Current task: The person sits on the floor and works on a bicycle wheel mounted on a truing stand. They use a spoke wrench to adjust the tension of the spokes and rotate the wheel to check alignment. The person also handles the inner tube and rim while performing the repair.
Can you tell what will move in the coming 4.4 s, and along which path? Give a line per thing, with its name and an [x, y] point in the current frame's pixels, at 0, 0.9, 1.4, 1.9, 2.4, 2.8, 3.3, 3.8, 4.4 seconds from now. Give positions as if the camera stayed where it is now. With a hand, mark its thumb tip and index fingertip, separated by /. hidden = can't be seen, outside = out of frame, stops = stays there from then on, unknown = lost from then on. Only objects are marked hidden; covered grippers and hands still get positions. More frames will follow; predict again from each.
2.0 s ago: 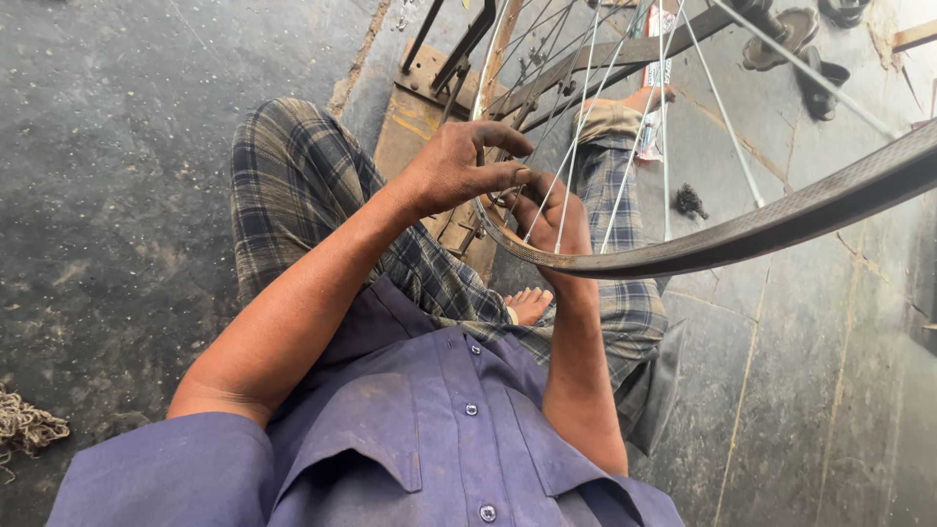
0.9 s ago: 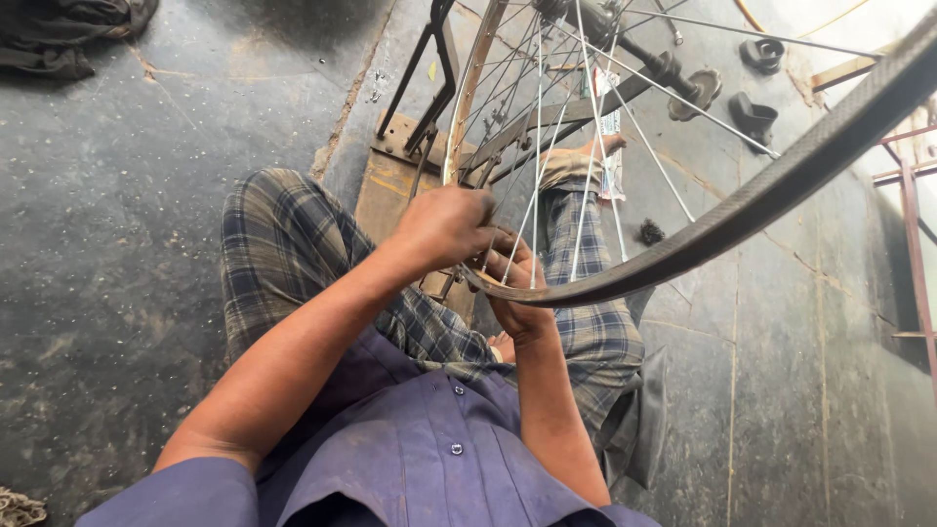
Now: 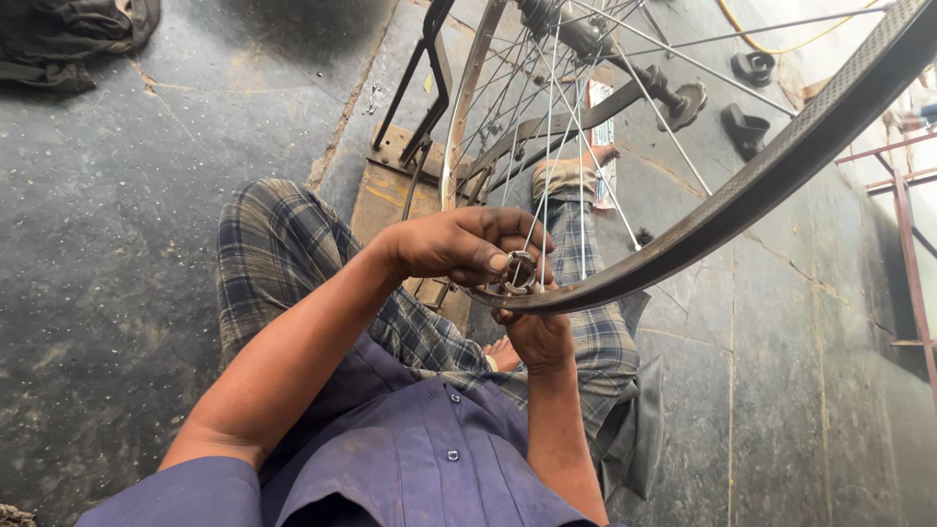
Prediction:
spoked bicycle wheel: [608, 124] [599, 146] [581, 171] [584, 184] [591, 176] [593, 178] [602, 171] [618, 116] [616, 107]
round metal spoke wrench: [517, 271] [463, 206] [462, 211] [470, 232] [480, 236] [473, 236] [476, 244] stops
left hand: [504, 264]/[554, 246] [482, 220]/[468, 170] [481, 230]/[469, 173] [469, 210]/[459, 184] [471, 209]/[462, 189] [463, 210]/[462, 185] [469, 236]/[488, 213] [501, 259]/[505, 256] [496, 205]/[476, 203]
right hand: [546, 289]/[523, 262] [475, 201]/[471, 191] [465, 202]/[461, 189] [482, 230]/[479, 213] [465, 242]/[485, 227] [478, 241]/[470, 211] [473, 250]/[460, 235] [522, 283]/[487, 238] [491, 253]/[480, 233]

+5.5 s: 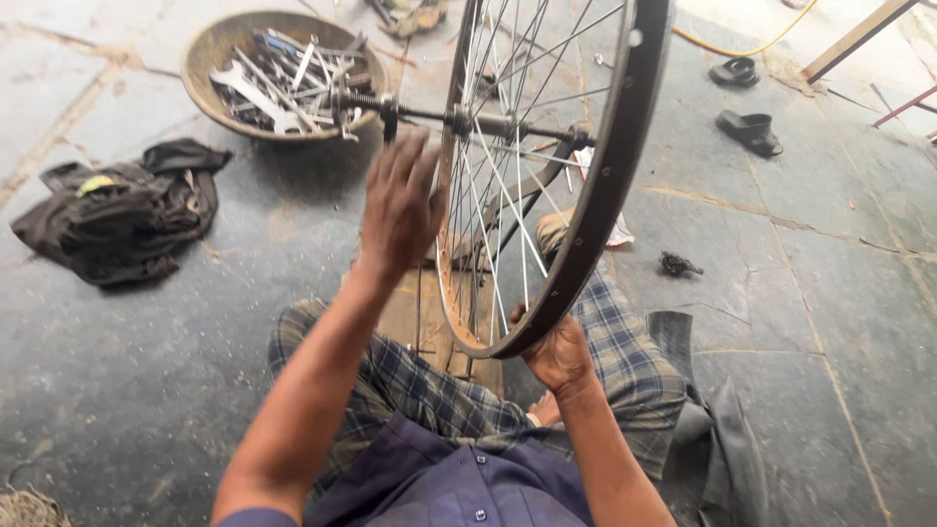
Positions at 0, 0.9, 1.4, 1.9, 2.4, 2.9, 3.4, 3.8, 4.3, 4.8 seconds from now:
spoked bicycle wheel: [539, 146] [528, 144] [505, 141] [492, 138] [490, 133] [488, 132] [492, 133] [492, 134] [493, 134] [527, 144]
left hand: [436, 185]/[432, 146] [448, 113]/[437, 123] [433, 113]/[431, 119] [425, 113]/[427, 125] [430, 115]/[436, 115] [438, 112]/[437, 109] [432, 119]/[438, 110] [431, 117]/[434, 118] [433, 111]/[434, 121] [431, 122]/[428, 133]
right hand: [548, 303]/[527, 306] [497, 347]/[491, 340] [526, 162]/[539, 144] [516, 139]/[527, 129] [509, 138]/[517, 149] [508, 140]/[517, 149] [509, 148]/[514, 146] [507, 143]/[513, 151] [512, 143]/[518, 155] [637, 23]/[619, 24]

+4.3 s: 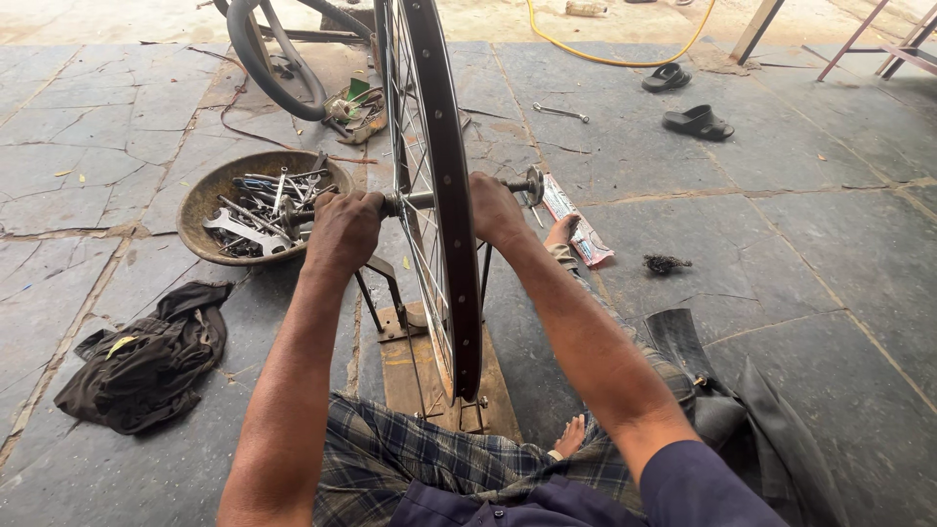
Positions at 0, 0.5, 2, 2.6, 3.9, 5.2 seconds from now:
spoked bicycle wheel: [430, 202] [455, 201] [499, 256] [368, 261] [394, 242] [380, 264]
left hand: [373, 203]/[379, 209] [380, 210]/[384, 219] [376, 188]/[375, 193] [345, 190]/[344, 188] [433, 280]/[422, 254] [475, 364]/[470, 344]
right hand: [450, 203]/[461, 211] [483, 87]/[470, 93] [453, 310]/[459, 304] [464, 312]/[484, 319] [466, 305]/[481, 312] [404, 313]/[425, 322]

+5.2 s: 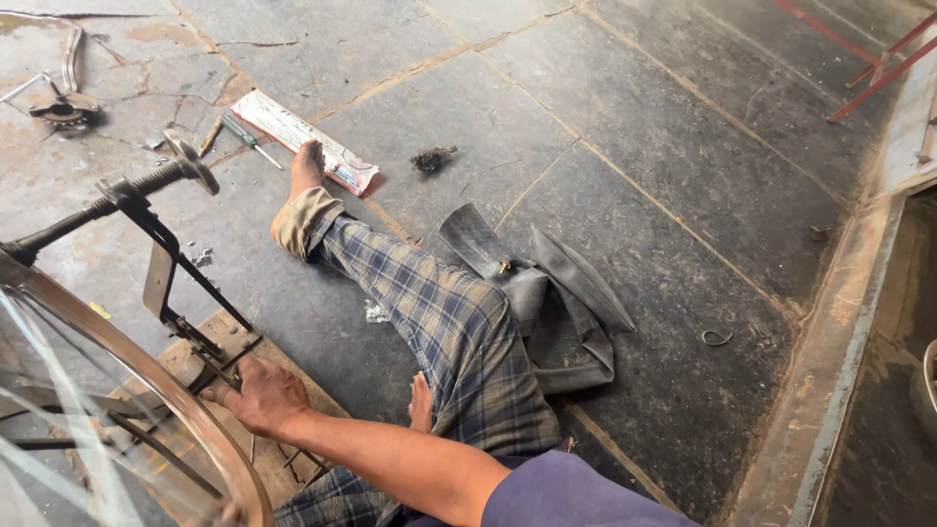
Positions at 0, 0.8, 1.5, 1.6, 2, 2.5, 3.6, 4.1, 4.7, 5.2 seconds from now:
spoked bicycle wheel: [103, 403] [124, 392] [84, 401] [84, 404] [59, 411] [62, 399] [66, 389] [47, 384] [57, 383] [64, 381]
left hand: [326, 431]/[308, 412] [273, 466]/[261, 442] [296, 471]/[270, 444] [271, 484]/[252, 437] [209, 380]/[204, 345] [239, 381]/[212, 335] [253, 374]/[226, 339] [210, 374]/[223, 353] [226, 390]/[244, 386] [239, 391]/[244, 367]
right hand: [204, 397]/[243, 382] [264, 351]/[293, 336] [271, 343]/[302, 338] [272, 342]/[303, 339] [269, 346]/[297, 342] [271, 342]/[295, 336] stops

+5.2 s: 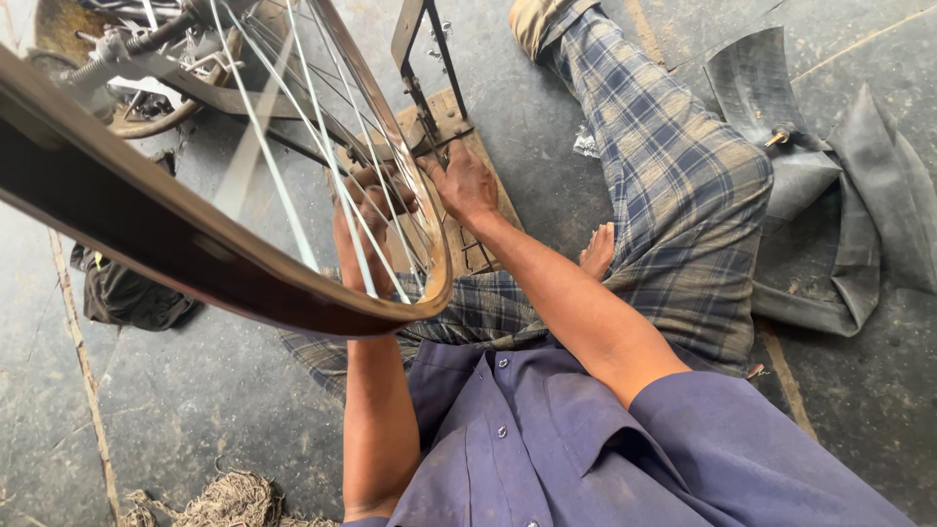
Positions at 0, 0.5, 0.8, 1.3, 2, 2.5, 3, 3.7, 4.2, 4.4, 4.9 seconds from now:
spoked bicycle wheel: [242, 154] [249, 145] [247, 144] [243, 145] [241, 142] [246, 149] [260, 161] [253, 151] [261, 139] [259, 134] [271, 130]
left hand: [377, 196]/[385, 176] [375, 194]/[378, 174] [370, 189]/[379, 175] [345, 243]/[342, 223] [440, 276]/[410, 243] [420, 314]/[407, 288] [343, 333]/[312, 262] [439, 294]/[424, 272] [416, 225]/[418, 183] [405, 201]/[406, 161] [418, 224]/[422, 183]
right hand: [421, 162]/[447, 161] [423, 161]/[445, 161] [421, 161]/[446, 159] [421, 163]/[447, 162] [422, 161]/[452, 160] [424, 160]/[450, 157] [424, 161]/[452, 157] [431, 162]/[458, 154] [430, 161]/[461, 156] [428, 164]/[459, 154] [433, 153]/[464, 148]

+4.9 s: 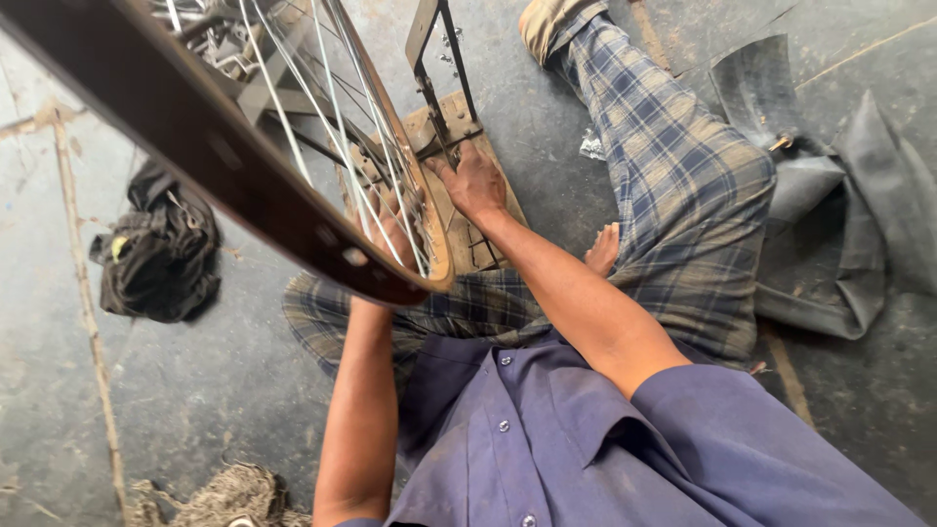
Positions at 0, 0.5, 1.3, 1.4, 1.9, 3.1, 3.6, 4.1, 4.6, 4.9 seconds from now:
spoked bicycle wheel: [271, 132] [410, 111] [321, 97] [319, 96] [319, 101] [360, 109] [232, 143] [279, 87] [351, 57] [355, 67]
left hand: [411, 231]/[416, 190] [356, 198]/[337, 173] [284, 238]/[324, 216] [283, 238]/[325, 217] [285, 242]/[329, 226] [302, 234]/[331, 215] [307, 253]/[317, 237] [315, 240]/[324, 213] [356, 232]/[359, 215] [351, 230]/[355, 215]
right hand: [427, 163]/[457, 159] [460, 195]/[460, 187] [340, 226]/[340, 220] [340, 226]/[337, 220] [341, 244]/[350, 226] [355, 233]/[356, 221] [348, 268]/[336, 236] [363, 241]/[352, 235] [352, 236]/[350, 226] [365, 215]/[369, 206]

